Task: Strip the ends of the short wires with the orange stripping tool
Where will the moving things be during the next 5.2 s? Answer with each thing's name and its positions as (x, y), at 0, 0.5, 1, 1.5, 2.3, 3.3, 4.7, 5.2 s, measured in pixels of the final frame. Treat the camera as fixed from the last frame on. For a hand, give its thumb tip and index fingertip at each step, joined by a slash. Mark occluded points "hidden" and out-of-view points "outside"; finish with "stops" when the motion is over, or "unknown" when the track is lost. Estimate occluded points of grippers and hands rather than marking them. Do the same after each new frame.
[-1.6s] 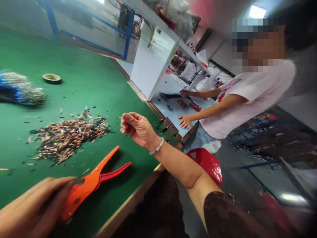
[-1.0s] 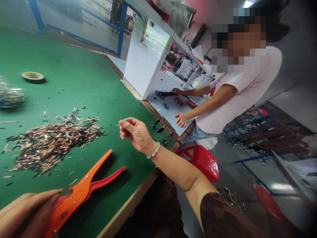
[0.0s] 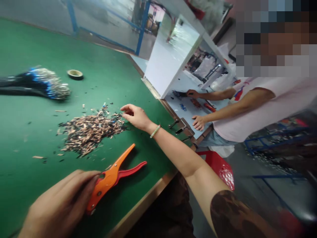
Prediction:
small black insulation scrap: hidden hidden hidden hidden hidden hidden (87, 148) (127, 135)
right hand: (121, 115)/(119, 113) (106, 102)/(102, 105) (117, 115)/(113, 115) (120, 120)/(114, 119) (118, 120)/(119, 122) (123, 113)/(122, 115) (83, 144)/(90, 145) (125, 133)/(128, 135)

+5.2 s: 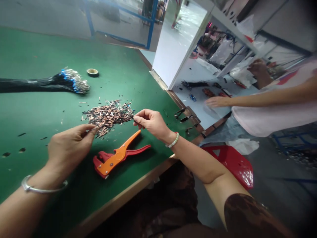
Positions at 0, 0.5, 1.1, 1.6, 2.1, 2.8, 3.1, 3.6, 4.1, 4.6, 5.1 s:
orange and red wire stripping tool: (119, 155) (119, 155) (119, 155) (119, 155) (119, 155) (121, 118) (111, 113) (109, 124) (116, 119) (119, 121) (121, 121)
single thin black wire: hidden hidden hidden hidden hidden hidden hidden (16, 192) (33, 169) (35, 175) (36, 177)
small black insulation scrap: (133, 120) (144, 127) (165, 131) hidden hidden hidden hidden hidden hidden hidden hidden
left hand: (97, 128)/(94, 127) (117, 130)/(113, 119) unknown
right hand: (131, 118)/(134, 120) (140, 124)/(143, 127) (163, 126)/(162, 128) (210, 165)/(209, 165) (174, 157)/(169, 142) (126, 131)/(117, 131) (117, 130)/(106, 126) (109, 142)/(101, 136) (114, 139)/(110, 131) (115, 141)/(111, 134) (113, 141)/(112, 137)

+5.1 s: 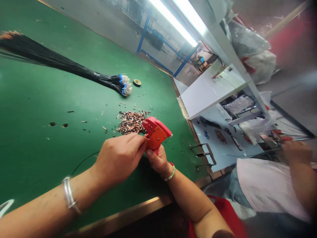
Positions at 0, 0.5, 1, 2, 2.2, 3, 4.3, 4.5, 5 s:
orange and red wire stripping tool: (156, 136) (155, 136) (152, 131) (155, 139) (156, 139) (154, 138) (156, 137) (155, 138) (157, 140)
single thin black wire: (83, 161) (84, 162) (90, 158) hidden hidden hidden hidden hidden hidden
left hand: (144, 142)/(142, 147) (145, 141)/(141, 148) (141, 137)/(143, 136) (137, 130)/(137, 132) (138, 132)/(138, 135) (137, 131)/(136, 134) (134, 128)/(133, 128) (138, 131)/(135, 130) (141, 134)/(137, 132)
right hand: (145, 152)/(140, 146) (144, 150)/(143, 152) (145, 141)/(146, 145) (155, 155)/(141, 148) (155, 152)/(144, 150) (151, 149)/(147, 153) (160, 142)/(144, 144) (160, 144)/(142, 147) (159, 146)/(145, 152)

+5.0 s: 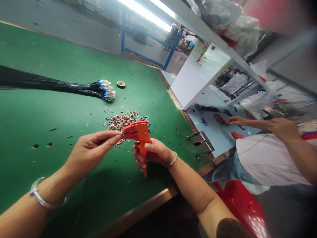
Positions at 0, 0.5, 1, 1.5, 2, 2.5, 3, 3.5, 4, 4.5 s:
orange and red wire stripping tool: (143, 139) (140, 139) (139, 138) (141, 136) (149, 131) (150, 131) (153, 127) (144, 132) (143, 149) (140, 150)
left hand: (124, 138)/(123, 136) (121, 133)/(120, 140) (120, 133)/(121, 136) (120, 133)/(120, 135) (130, 143)/(128, 146) (133, 147)/(133, 150) (132, 147)/(132, 148) (122, 140)/(122, 142) (119, 137)/(118, 140) (131, 148)/(132, 150)
right hand: (145, 145)/(135, 154) (140, 146)/(137, 154) (136, 145)/(138, 152) (143, 140)/(134, 145) (135, 145)/(139, 137) (138, 143)/(141, 138) (139, 142)/(143, 136) (145, 140)/(144, 132) (142, 154)/(140, 142) (135, 147)/(134, 148)

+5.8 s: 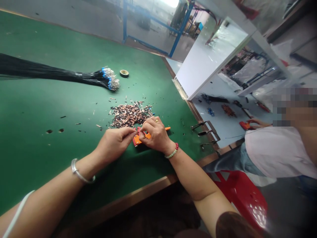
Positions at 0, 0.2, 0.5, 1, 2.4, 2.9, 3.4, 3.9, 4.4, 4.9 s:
orange and red wire stripping tool: (145, 137) (145, 137) (145, 137) (145, 137) (145, 137) (145, 137) (158, 121) (132, 117) (132, 122) (134, 123)
left hand: (136, 134)/(137, 136) (135, 133)/(134, 137) (126, 123)/(124, 125) (139, 131)/(139, 137) unknown
right hand: (140, 131)/(140, 134) (144, 129)/(144, 133) (151, 117)/(150, 120) (139, 131)/(138, 132) (138, 133)/(138, 135) (149, 138)/(152, 123) (162, 129)/(153, 127) (131, 131)/(128, 127) (134, 138)/(127, 132) (132, 140)/(128, 133)

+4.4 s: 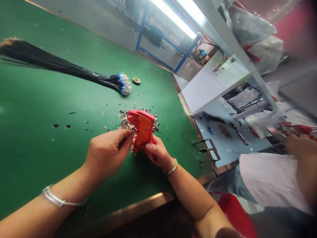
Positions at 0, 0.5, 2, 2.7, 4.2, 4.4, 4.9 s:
orange and red wire stripping tool: (143, 130) (145, 131) (152, 136) (149, 139) (156, 133) (154, 134) (150, 138)
left hand: (131, 135)/(133, 137) (135, 139)/(135, 142) (126, 127)/(130, 125) (130, 132)/(131, 134) (127, 126)/(125, 128) (127, 127)/(126, 128) (132, 131)/(131, 134)
right hand: (144, 146)/(136, 139) (142, 148)/(135, 140) (150, 147)/(141, 145) (149, 145)/(136, 152) (154, 136)/(144, 136) (153, 141)/(142, 139) (150, 151)/(138, 149)

